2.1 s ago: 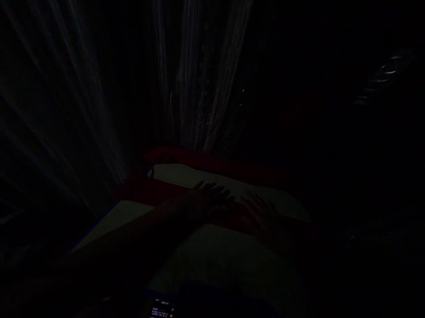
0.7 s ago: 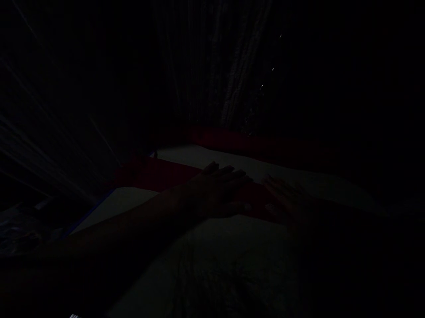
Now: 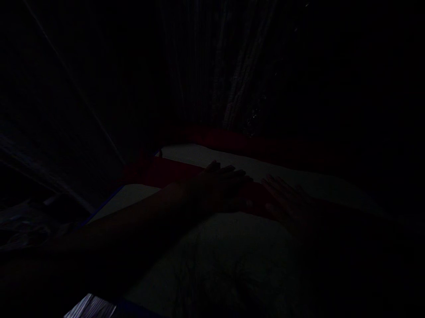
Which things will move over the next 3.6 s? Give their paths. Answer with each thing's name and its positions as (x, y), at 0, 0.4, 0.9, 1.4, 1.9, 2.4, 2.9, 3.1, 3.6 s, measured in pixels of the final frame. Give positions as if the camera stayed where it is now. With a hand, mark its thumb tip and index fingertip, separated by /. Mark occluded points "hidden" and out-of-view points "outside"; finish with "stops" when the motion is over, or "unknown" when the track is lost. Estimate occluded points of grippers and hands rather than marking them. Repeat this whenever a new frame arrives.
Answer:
left hand: (254, 206)/(253, 178) (280, 197)/(272, 177) (268, 211)/(266, 181) (266, 214)/(262, 181) stops

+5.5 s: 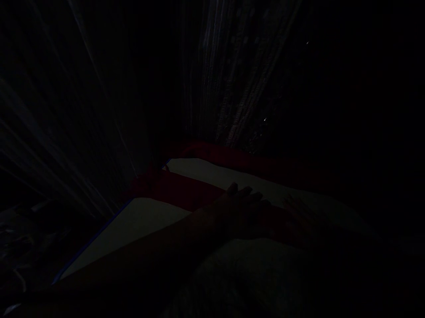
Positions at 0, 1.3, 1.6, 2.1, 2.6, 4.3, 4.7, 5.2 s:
right hand: (287, 225)/(281, 200) (283, 222)/(276, 201) (284, 220)/(275, 200) (288, 220)/(280, 206) (280, 223)/(272, 202) unknown

